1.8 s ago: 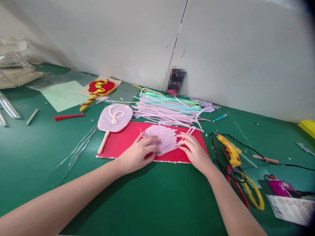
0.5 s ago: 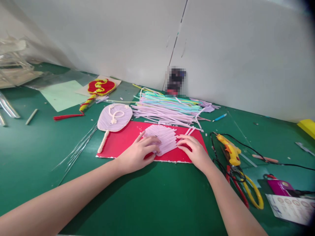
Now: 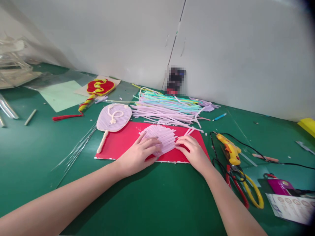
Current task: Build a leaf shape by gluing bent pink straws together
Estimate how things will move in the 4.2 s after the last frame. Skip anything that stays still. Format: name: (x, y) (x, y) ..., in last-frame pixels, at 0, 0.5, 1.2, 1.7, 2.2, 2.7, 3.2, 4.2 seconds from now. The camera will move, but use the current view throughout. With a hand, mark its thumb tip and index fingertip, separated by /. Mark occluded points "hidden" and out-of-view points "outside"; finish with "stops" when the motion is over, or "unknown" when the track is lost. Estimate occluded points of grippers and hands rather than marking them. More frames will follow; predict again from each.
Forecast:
left hand: (156, 157)/(162, 153) (156, 155)/(162, 156) (159, 165)/(168, 153) (158, 164)/(166, 154) (158, 164)/(166, 155) (160, 168)/(170, 152) (160, 168)/(170, 154) (152, 148)/(158, 146)
right hand: (178, 146)/(175, 146) (176, 147)/(172, 148) (177, 148)/(171, 147) (178, 147)/(174, 146) (178, 146)/(176, 146) (178, 146)/(174, 146) (177, 145)/(175, 146) (229, 150)/(234, 156)

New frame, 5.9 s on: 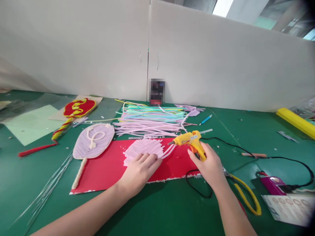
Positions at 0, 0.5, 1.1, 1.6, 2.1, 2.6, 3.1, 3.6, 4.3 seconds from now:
yellow hot glue gun: (192, 141) (186, 144) (184, 145) (184, 145) (184, 145) (186, 145) (187, 145) (196, 143) (201, 147)
right hand: (190, 151)/(195, 144) (189, 154)/(190, 144) (188, 155)/(187, 145) (189, 155)/(187, 145) (189, 154)/(187, 145) (190, 154)/(189, 145) (191, 153)/(190, 145) (195, 151)/(199, 146) (172, 157)/(167, 149)

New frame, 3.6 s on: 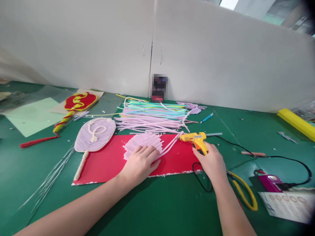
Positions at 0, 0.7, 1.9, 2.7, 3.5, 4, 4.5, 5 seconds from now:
yellow hot glue gun: (196, 140) (202, 144) (201, 142) (205, 144) stops
right hand: (195, 148)/(199, 143) (173, 152)/(168, 145) (202, 142)/(206, 138) (165, 147)/(161, 148) (167, 151)/(163, 152) stops

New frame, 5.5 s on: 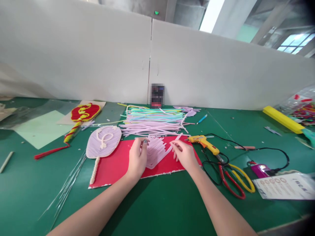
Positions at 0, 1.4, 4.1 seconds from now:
pink pipe-cleaner leaf: (153, 151) (148, 144) (147, 144)
red and yellow scissors: (230, 172) (230, 172) (224, 128)
left hand: (145, 143)/(149, 143) (139, 143)/(134, 133) (145, 145)/(145, 138)
right hand: (172, 144)/(170, 145) (169, 143)/(164, 145) (227, 123)/(243, 126)

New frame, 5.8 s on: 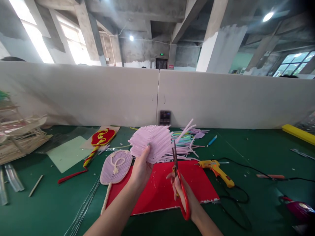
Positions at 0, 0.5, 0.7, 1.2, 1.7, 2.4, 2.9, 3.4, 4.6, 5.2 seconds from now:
pink pipe-cleaner leaf: (151, 143) (155, 146) (155, 146) (156, 147) (156, 147) (155, 147) (156, 156) (154, 177) (157, 175) (157, 175)
red and yellow scissors: (179, 180) (181, 179) (181, 179) (182, 178) (181, 178) (181, 176) (194, 169) (190, 169) (221, 203) (221, 203)
left hand: (149, 146)/(147, 137) (155, 149)/(153, 141) (155, 149)/(153, 141) (155, 149)/(154, 142) (155, 150)/(154, 142) (155, 150)/(153, 142) (156, 156)/(155, 151) (154, 176)/(156, 174) (156, 188)/(157, 212) (158, 201)/(160, 209)
right hand: (174, 175)/(169, 180) (176, 172)/(175, 184) (176, 172)/(175, 184) (177, 171)/(176, 183) (176, 171)/(178, 185) (177, 173)/(181, 188) (186, 164)/(188, 171) (189, 174)/(192, 175) (196, 172)/(200, 182) (182, 164)/(178, 165)

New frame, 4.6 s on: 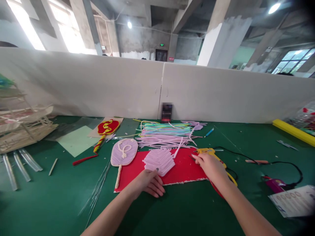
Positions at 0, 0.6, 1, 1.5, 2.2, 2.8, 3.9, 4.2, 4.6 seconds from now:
short pink pipe-cleaner piece: (178, 149) (177, 153) (179, 152) (176, 154) (162, 170) (154, 159) (140, 151) (146, 151) (154, 159)
short pink pipe-cleaner piece: (179, 149) (178, 154) (180, 152) (178, 151) (166, 164) (178, 154) (178, 155) (173, 155) (167, 149)
left hand: (161, 167)/(162, 185) (164, 177)/(165, 184) (162, 175)/(164, 181) (159, 171)/(162, 174) (162, 176)/(165, 164) (152, 164)/(154, 162) (145, 159)/(146, 157) (149, 162)/(151, 159) (150, 165)/(154, 162)
right hand: (195, 156)/(197, 164) (182, 150)/(179, 151) (184, 152)/(181, 151) (181, 155)/(179, 153) (170, 166)/(166, 167) (177, 161)/(172, 160) (179, 157)/(176, 155) (175, 159)/(170, 158) (172, 159)/(169, 151)

